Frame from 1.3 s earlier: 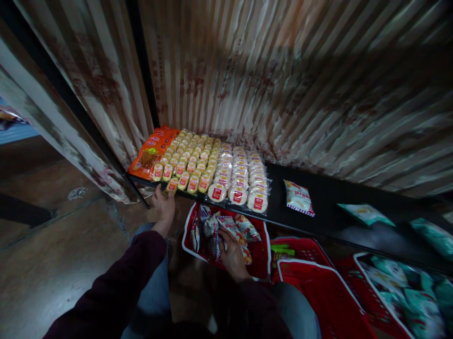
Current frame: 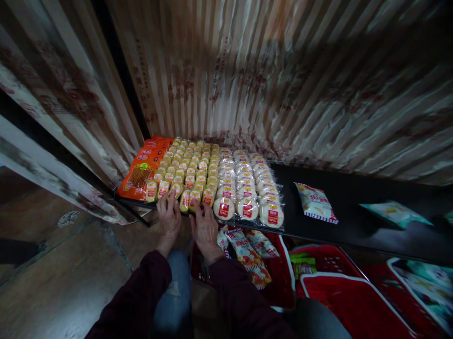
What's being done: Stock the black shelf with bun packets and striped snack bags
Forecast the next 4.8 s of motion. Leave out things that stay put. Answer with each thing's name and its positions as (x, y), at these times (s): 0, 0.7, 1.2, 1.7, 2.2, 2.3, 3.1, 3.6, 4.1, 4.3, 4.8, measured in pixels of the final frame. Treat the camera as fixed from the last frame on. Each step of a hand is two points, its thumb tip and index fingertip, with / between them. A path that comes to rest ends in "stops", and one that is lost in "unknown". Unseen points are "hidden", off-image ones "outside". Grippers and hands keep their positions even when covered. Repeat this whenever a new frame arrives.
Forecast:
left hand: (175, 202)/(174, 191) (175, 204)/(174, 192) (185, 208)/(180, 199) (188, 206)/(182, 197) (184, 201)/(181, 191) (186, 202)/(181, 191) (191, 201)/(185, 189) (191, 204)/(184, 190) (228, 278)/(232, 269) (222, 279)/(222, 276) (224, 277)/(227, 278)
right hand: (195, 215)/(194, 200) (193, 210)/(191, 201) (191, 211)/(190, 202) (193, 212)/(190, 201) (191, 213)/(191, 199) (192, 213)/(191, 199) (195, 212)/(195, 196) (197, 221)/(196, 205) (258, 269)/(257, 257) (255, 279)/(256, 277) (266, 281)/(262, 271)

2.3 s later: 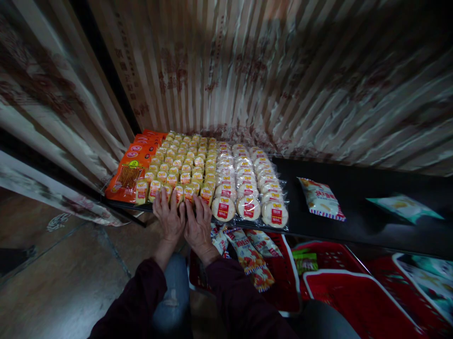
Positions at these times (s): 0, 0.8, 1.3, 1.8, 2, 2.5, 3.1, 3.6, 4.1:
left hand: (181, 203)/(175, 191) (186, 201)/(180, 188) (186, 205)/(179, 190) (228, 283)/(232, 273) (222, 283)/(222, 279) (224, 281)/(227, 281) (223, 274)/(228, 274) (244, 265)/(242, 257) (242, 274)/(238, 264)
right hand: (187, 215)/(186, 200) (191, 214)/(191, 197) (193, 225)/(192, 207) (260, 271)/(258, 257) (257, 280)/(258, 277) (268, 282)/(264, 271) (273, 269)/(267, 256) (259, 264)/(253, 255) (257, 276)/(253, 263)

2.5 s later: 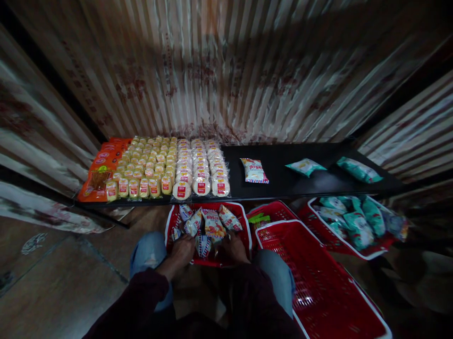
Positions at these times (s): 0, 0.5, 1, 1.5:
left hand: (192, 246)/(196, 247) (191, 241)/(196, 241) (209, 232)/(208, 228) (207, 238)/(205, 233)
right hand: (227, 240)/(226, 234) (229, 229)/(227, 223) (220, 229)/(218, 225) (218, 238)/(217, 230)

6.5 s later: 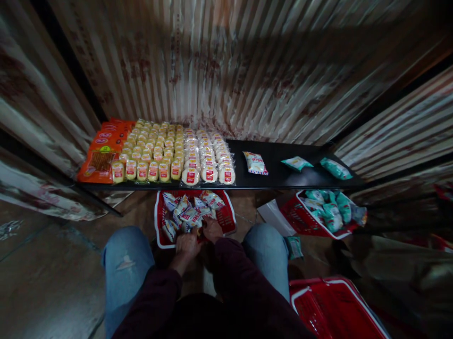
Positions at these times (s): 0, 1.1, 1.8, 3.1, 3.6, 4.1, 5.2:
striped snack bag: (193, 219) (192, 220) (195, 218) (203, 216) stops
left hand: (203, 242)/(196, 231) (201, 243)/(196, 231) (204, 243)/(198, 230) (223, 256)/(220, 253) unknown
right hand: (205, 226)/(201, 218) (204, 228)/(202, 219) (206, 227)/(204, 219) (214, 216)/(208, 212) (213, 211)/(206, 211) (217, 213)/(211, 210) (216, 212)/(213, 210)

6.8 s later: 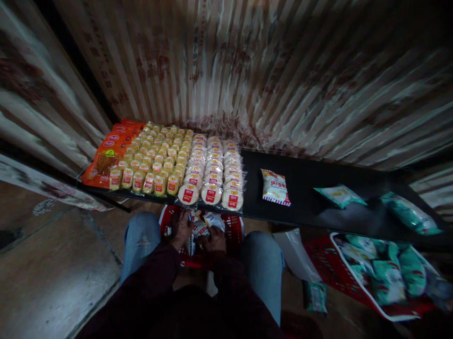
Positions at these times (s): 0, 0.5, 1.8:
left hand: (190, 223)/(191, 211) (189, 222)/(192, 210) (194, 243)/(201, 225)

